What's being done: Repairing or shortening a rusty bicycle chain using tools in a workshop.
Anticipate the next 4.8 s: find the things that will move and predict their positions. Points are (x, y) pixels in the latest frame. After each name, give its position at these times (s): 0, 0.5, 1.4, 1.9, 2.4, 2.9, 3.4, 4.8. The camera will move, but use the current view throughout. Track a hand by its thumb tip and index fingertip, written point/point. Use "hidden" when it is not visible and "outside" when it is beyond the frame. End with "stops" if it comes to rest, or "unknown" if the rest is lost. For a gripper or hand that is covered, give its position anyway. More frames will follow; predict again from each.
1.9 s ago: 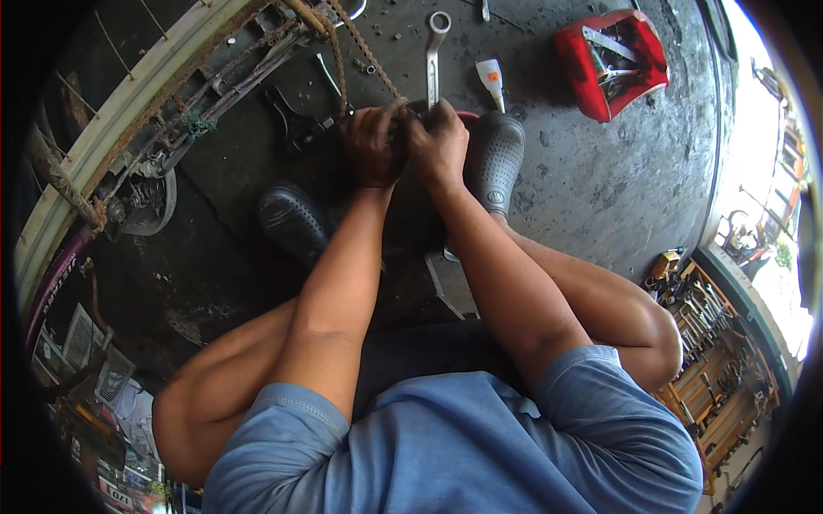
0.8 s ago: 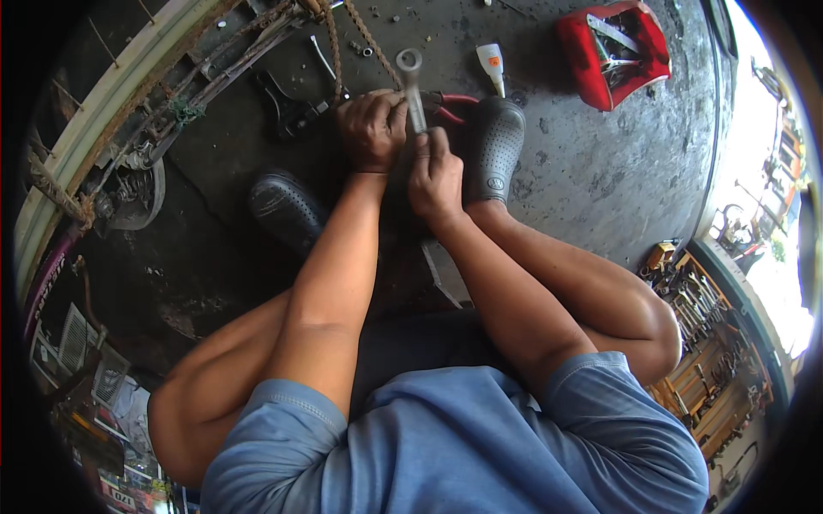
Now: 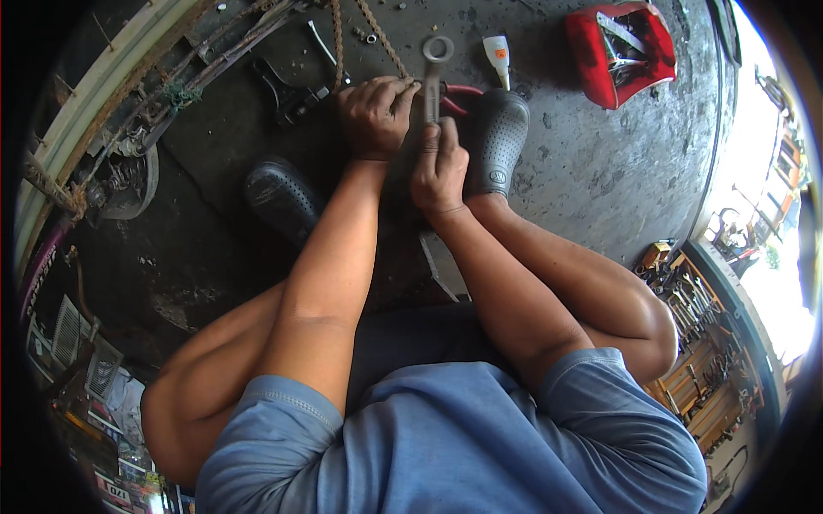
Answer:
silver ring wrench: (432, 100) (424, 98) (439, 105) (439, 104) (434, 91) (426, 88) (416, 94) (431, 78)
right hand: (425, 124)/(426, 135) (423, 123)/(421, 133) (427, 121)/(426, 134) (423, 122)/(422, 131) (424, 117)/(420, 129) (424, 116)/(420, 129) (422, 113)/(420, 126) (429, 108)/(419, 115)

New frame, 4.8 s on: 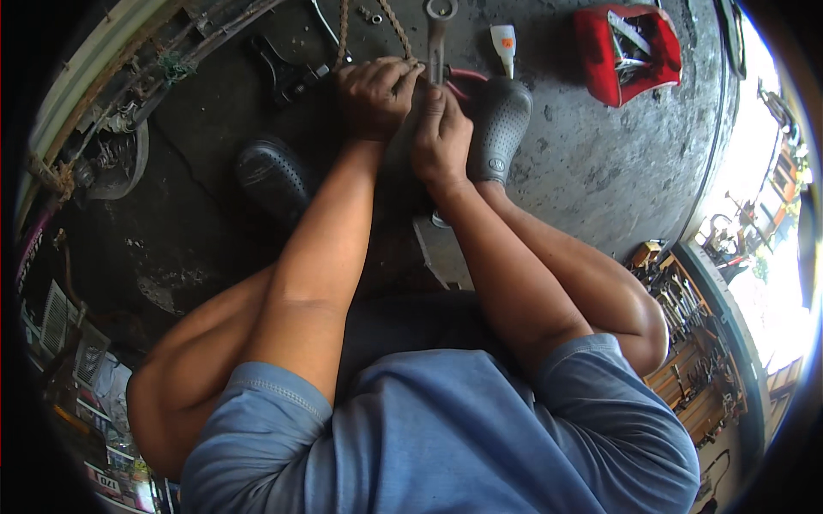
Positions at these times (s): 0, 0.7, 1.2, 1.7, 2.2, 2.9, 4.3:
silver ring wrench: (436, 64) (524, 143) (555, 178) (531, 177) (528, 172) hidden hidden
rusty bicycle chain: (399, 28) (374, 13) (411, 12) outside (494, 7) outside (507, 112)
left hand: (415, 68)/(409, 69) (398, 67)/(391, 66) (424, 86)/(394, 84) (419, 99)/(379, 79) (463, 144)/(420, 121) (393, 88)/(373, 89) (613, 57)/(637, 40)
right hand: (433, 94)/(420, 101) (555, 18)/(534, 23) (554, 194)/(549, 209) (532, 194)/(541, 192) (531, 192)/(538, 192) unknown

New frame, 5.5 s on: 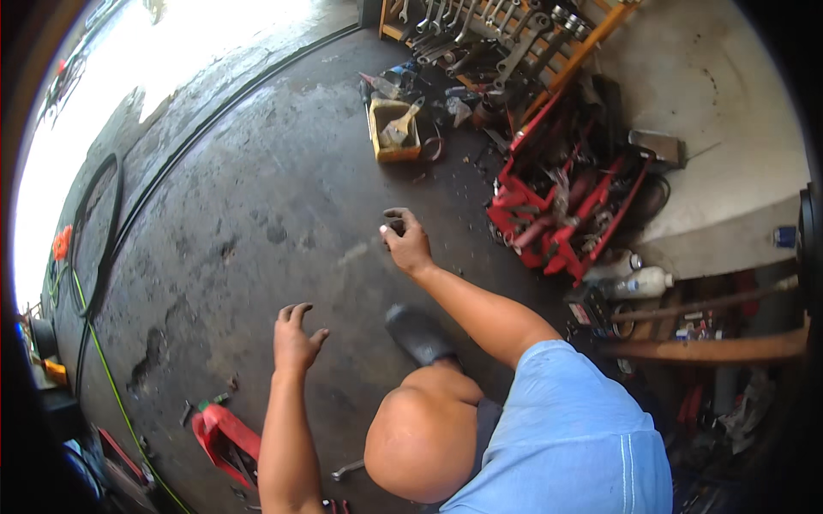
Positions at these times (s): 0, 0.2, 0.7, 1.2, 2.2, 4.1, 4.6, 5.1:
steel-headed hammer: hidden hidden (409, 48) (365, 58) (316, 125) (269, 265) outside outside
dark needle-nose pliers: hidden hidden hidden hidden hidden (317, 504) outside hidden
left hand: (321, 333)/(306, 306) (341, 239)/(312, 200) (344, 230)/(319, 197) (338, 231)/(312, 201) (344, 222)/(319, 191) (339, 506)/(333, 502) outside unknown
right hand: (382, 224)/(385, 213) (392, 120)/(393, 117) (398, 46)/(410, 53) (362, 72)/(358, 76) outside (296, 247)/(291, 242) (344, 487)/(328, 481) outside

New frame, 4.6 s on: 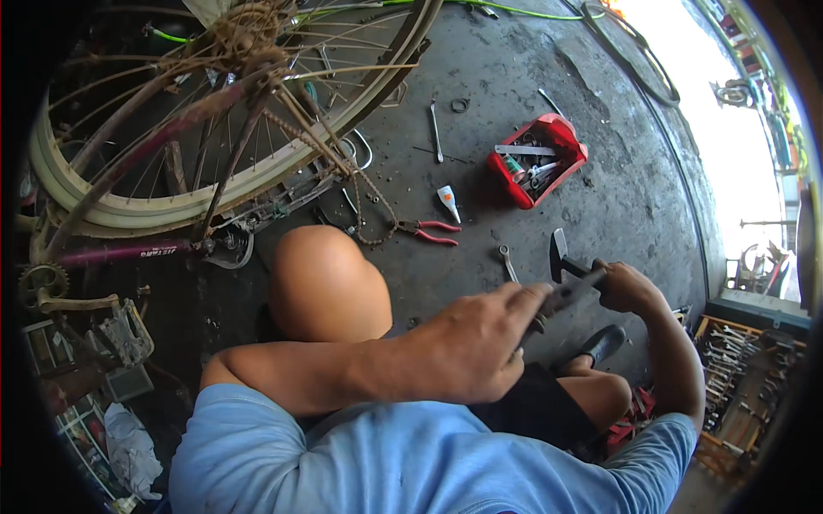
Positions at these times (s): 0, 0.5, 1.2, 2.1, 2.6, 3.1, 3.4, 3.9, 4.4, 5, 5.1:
steel-headed hammer: (567, 265) (647, 292) (557, 292) (550, 280) stops
dark needle-nose pliers: (563, 296) (577, 323) (402, 328) (347, 299) (349, 289) (381, 273) (382, 272) (377, 273) (374, 252) stops
left hand: (517, 351)/(541, 278) (529, 372)/(571, 304) (404, 355)/(390, 339) (354, 314)/(339, 300) (358, 304)/(354, 305) (378, 302)/(371, 284) (379, 301)/(371, 283) (380, 292)/(368, 280) (378, 270)/(364, 263) stops
right hand: (606, 294)/(601, 277) (670, 339)/(671, 303) (552, 322)/(567, 300) (365, 259)/(368, 256) (369, 252)/(372, 247) (398, 247)/(397, 241) (399, 247)/(406, 240) (406, 242)/(409, 228) (428, 238)/(423, 222) stops

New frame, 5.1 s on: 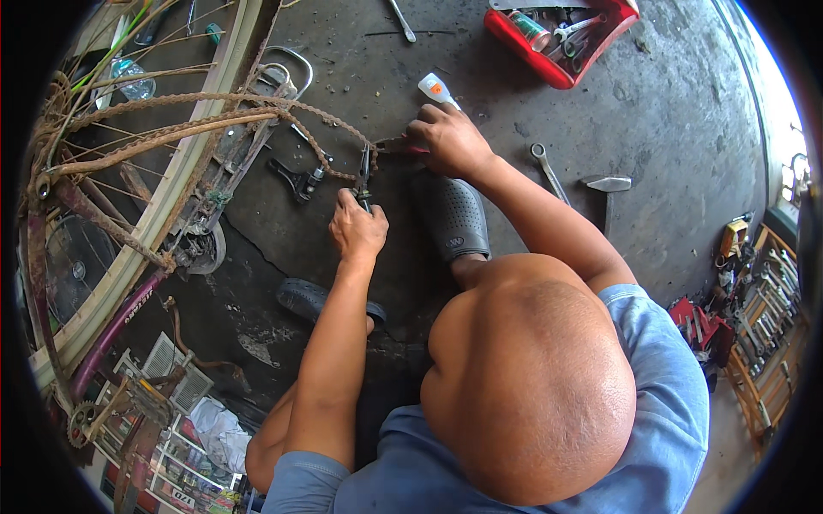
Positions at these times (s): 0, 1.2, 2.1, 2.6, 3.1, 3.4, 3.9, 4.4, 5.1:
rusty bicycle chain: (337, 121) (336, 120) (333, 120) (335, 114) (339, 101) (335, 116) (329, 125) (321, 119) (320, 96)
dark needle-nose pliers: (363, 181) (361, 180) (360, 179) (369, 170) (371, 164) (364, 188) (356, 191) (354, 199) (362, 190)
red-handled pliers: (405, 146) (405, 146) (442, 136) (410, 136) (410, 136) (383, 147) (381, 147) (390, 147) (403, 148)
left hand: (370, 204)/(351, 197) (367, 203)/(348, 196) (365, 203)/(347, 195) (371, 198)/(350, 188) (375, 188)/(354, 178) (372, 202)/(352, 195) (364, 202)/(344, 195) (365, 208)/(349, 200) (372, 207)/(355, 197)
right hand: (420, 152)/(413, 134) (424, 151)/(414, 136) (399, 157)/(382, 152) (484, 160)/(479, 144) (452, 144)/(442, 127) (405, 142)/(405, 127) (404, 142)/(401, 132) (364, 146)/(356, 147) (381, 131)/(372, 131)

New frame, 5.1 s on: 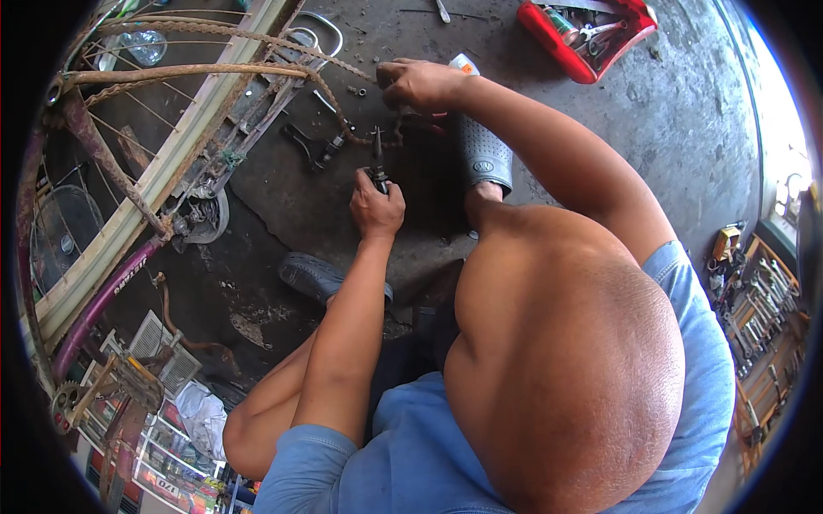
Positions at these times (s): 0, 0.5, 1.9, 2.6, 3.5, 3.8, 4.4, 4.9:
rusty bicycle chain: (345, 66) (337, 75) (348, 69) (350, 73) (347, 71) (359, 88) (354, 91) (368, 79)
steel-headed hammer: (631, 182) (631, 182) (631, 182) (631, 182) (631, 182) (622, 186) (611, 190) (618, 177)
dark needle-nose pliers: (378, 164) (380, 162) (385, 162) (387, 149) (391, 145) (385, 147) (370, 149) (396, 142)
left hand: (387, 182)/(371, 171) (388, 180)/(371, 172) (393, 179)/(375, 170) (392, 170)/(371, 160) (386, 171)/(370, 157) (381, 173)/(370, 161) (369, 171)/(355, 156) (385, 171)/(373, 158)
right hand: (406, 106)/(397, 105) (408, 113)/(397, 107) (414, 110)/(402, 107) (412, 109)/(402, 107) (416, 102)/(396, 90) (592, 122)/(615, 105) (591, 226)/(615, 218) (588, 169)/(600, 160)

